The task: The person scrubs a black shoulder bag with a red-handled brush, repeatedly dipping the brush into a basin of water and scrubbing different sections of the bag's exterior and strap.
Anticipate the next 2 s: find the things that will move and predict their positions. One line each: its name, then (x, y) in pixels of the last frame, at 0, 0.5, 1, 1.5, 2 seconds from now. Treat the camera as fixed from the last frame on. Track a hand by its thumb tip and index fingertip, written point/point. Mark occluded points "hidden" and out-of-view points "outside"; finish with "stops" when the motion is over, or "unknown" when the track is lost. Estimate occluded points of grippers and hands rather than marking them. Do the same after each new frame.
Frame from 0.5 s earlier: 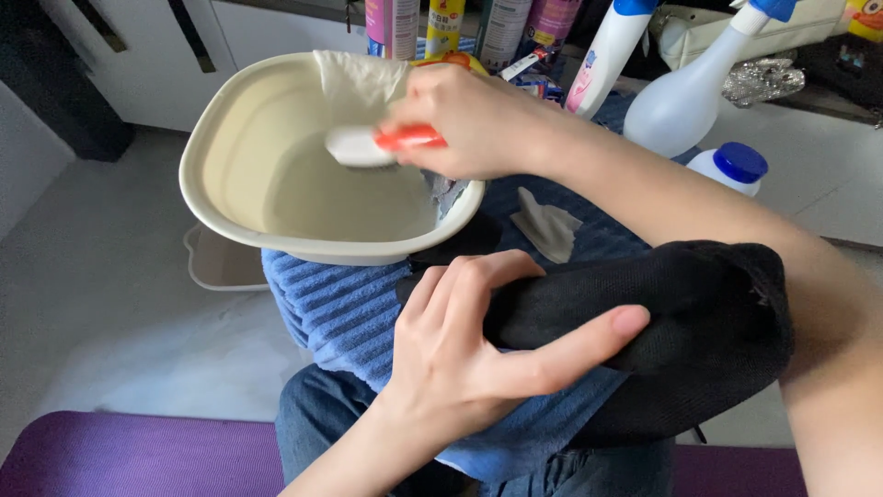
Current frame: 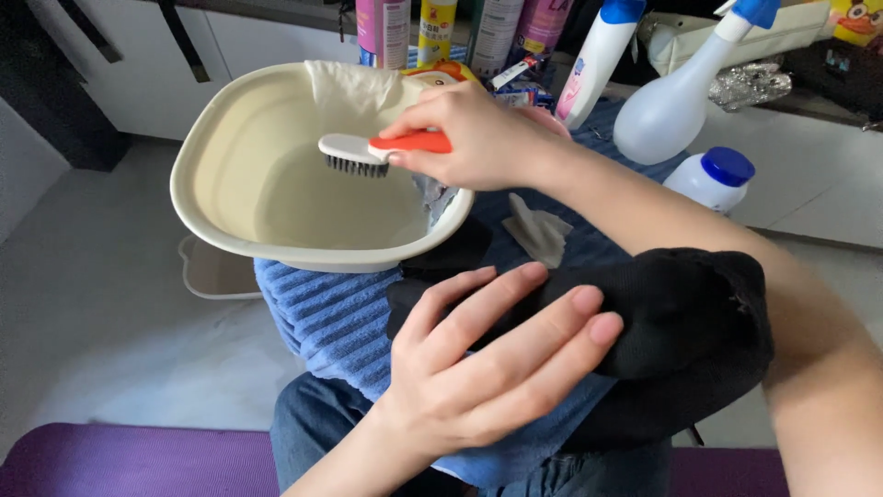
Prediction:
red-handled scrub brush: (381, 148) (793, 129) (794, 260) (787, 256) (783, 246)
black shoulder bag: (646, 312) (640, 262) (640, 255) (630, 247) (650, 244)
left hand: (576, 323)/(605, 325) (556, 300)/(600, 255) (573, 278)/(600, 247) (544, 273)/(588, 236) (573, 268)/(614, 232)
right hand: (390, 158)/(379, 136) (838, 157)/(799, 100) (831, 283)/(811, 228) (817, 286)/(809, 228) (807, 271)/(802, 223)

